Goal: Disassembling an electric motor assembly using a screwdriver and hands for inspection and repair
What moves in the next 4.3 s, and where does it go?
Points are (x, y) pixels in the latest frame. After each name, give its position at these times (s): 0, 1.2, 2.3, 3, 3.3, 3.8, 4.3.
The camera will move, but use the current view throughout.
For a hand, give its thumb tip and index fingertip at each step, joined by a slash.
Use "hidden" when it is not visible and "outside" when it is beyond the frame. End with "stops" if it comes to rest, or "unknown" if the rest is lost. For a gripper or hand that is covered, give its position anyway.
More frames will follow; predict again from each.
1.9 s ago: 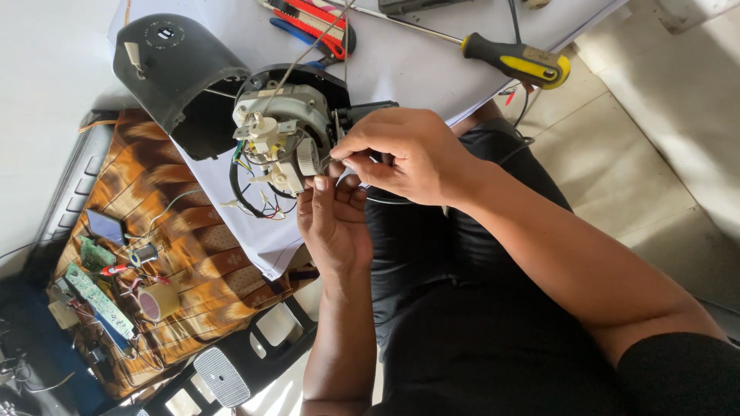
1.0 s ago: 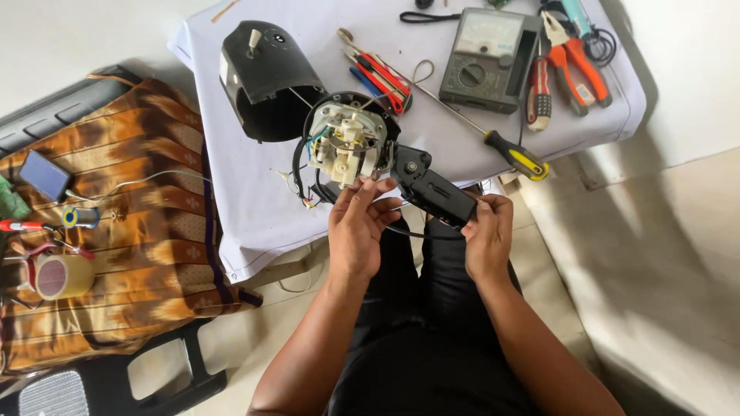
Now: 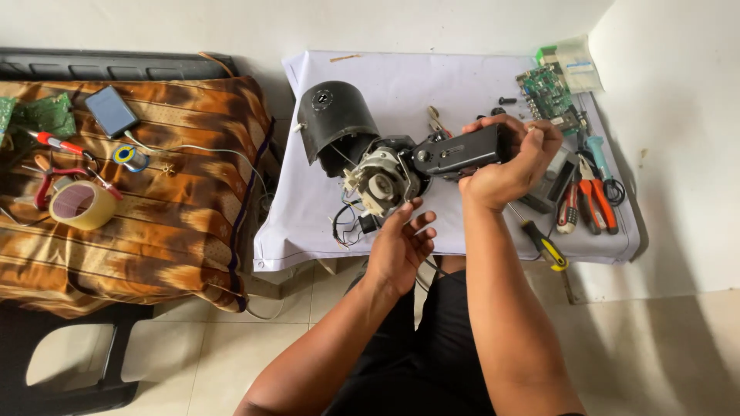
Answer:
electric fan motor assembly with black neck bracket: (407, 171) (452, 179) (490, 171) (498, 187) (487, 199) (485, 208) (481, 208)
small metal screw: (531, 128) (527, 134) (469, 239) (468, 247) (469, 240) (471, 240) hidden
left hand: (409, 206)/(422, 202) (439, 198)/(431, 154) (509, 184)/(499, 148) (514, 207)/(509, 165) (502, 215)/(508, 178) (504, 222)/(511, 189) (500, 217)/(508, 188)
right hand: (540, 133)/(532, 129) (535, 130)/(527, 129) (470, 245)/(472, 238) (472, 249)/(474, 244) (468, 244)/(471, 241) (477, 241)/(475, 237) (464, 236)/(460, 234)

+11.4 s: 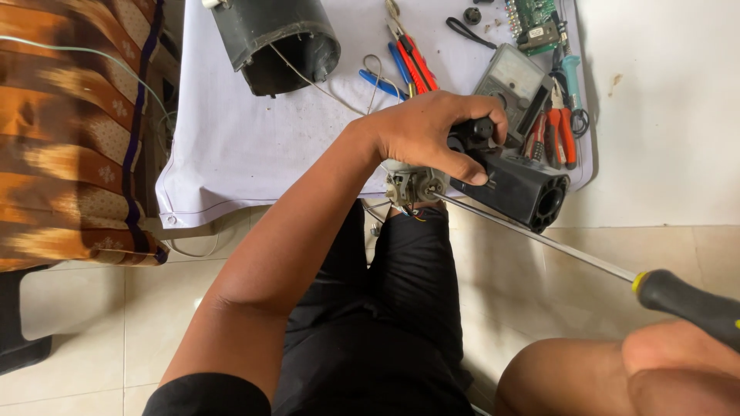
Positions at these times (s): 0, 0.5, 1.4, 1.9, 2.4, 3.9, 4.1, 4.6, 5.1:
electric fan motor assembly with black neck bracket: (462, 165) (464, 163) (465, 161) (465, 160) (466, 162) (468, 166) (496, 155) (455, 151) (442, 138)
long screwdriver with black and yellow handle: (636, 281) (631, 274) (621, 264) (614, 258) (617, 257) (422, 54) stops
left hand: (483, 182)/(499, 142) (483, 177)/(501, 133) (485, 176)/(502, 134) (478, 175)/(494, 141) (478, 175)/(495, 141) (459, 187)/(476, 117) (503, 171)/(506, 101) (339, 121)/(332, 123) (368, 159)/(363, 149)
right hand: outside/(692, 353) outside/(687, 363) outside/(678, 366) outside/(673, 345) outside/(733, 301) (537, 156)/(538, 135) (521, 185)/(569, 99) (544, 186)/(561, 158) (522, 183)/(537, 131)

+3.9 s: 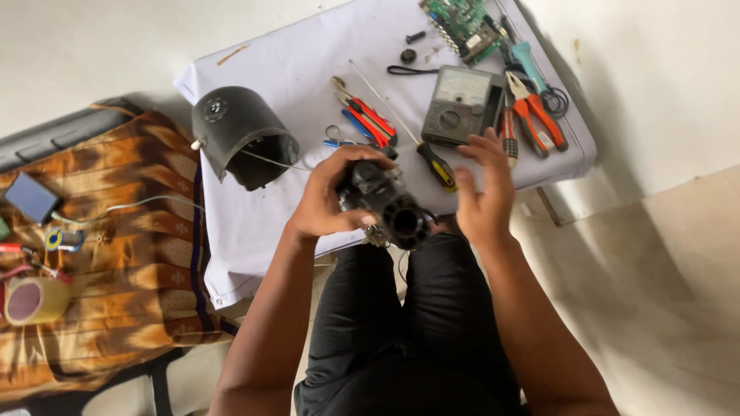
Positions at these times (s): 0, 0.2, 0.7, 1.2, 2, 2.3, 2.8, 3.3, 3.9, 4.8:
electric fan motor assembly with black neck bracket: (382, 202) (392, 188) (388, 188) (367, 183) (387, 191) (388, 191) (368, 180) (373, 180) (377, 175) (381, 173)
left hand: (375, 223)/(377, 159) (409, 198)/(391, 140) (293, 195)/(290, 198) (330, 216)/(332, 207) (345, 214)/(351, 200) (288, 208)/(292, 190) (314, 229)/(316, 207) (350, 227)/(333, 202) (371, 232)/(338, 214) (382, 216)/(376, 213)
right hand: (462, 168)/(463, 147) (407, 210)/(428, 122) (463, 197)/(479, 164) (434, 202)/(442, 150) (444, 244)/(471, 200) (424, 271)/(431, 258) (411, 248)/(400, 243) (409, 242)/(402, 242) (422, 226)/(418, 230) (430, 216)/(428, 221)

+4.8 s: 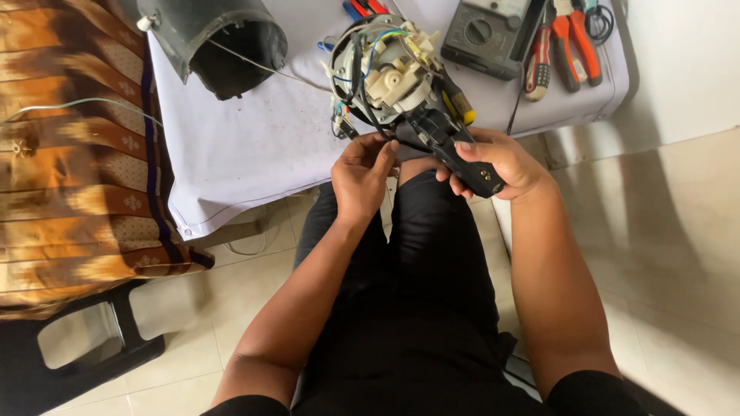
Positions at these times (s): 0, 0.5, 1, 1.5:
electric fan motor assembly with black neck bracket: (399, 90) (409, 78) (417, 72) (416, 70)
left hand: (393, 145)/(384, 141) (377, 145)/(377, 145) (378, 117)/(385, 132) (366, 108)/(384, 134)
right hand: (456, 148)/(449, 155) (468, 126)/(467, 141) (471, 124)/(479, 141) (468, 130)/(475, 152)

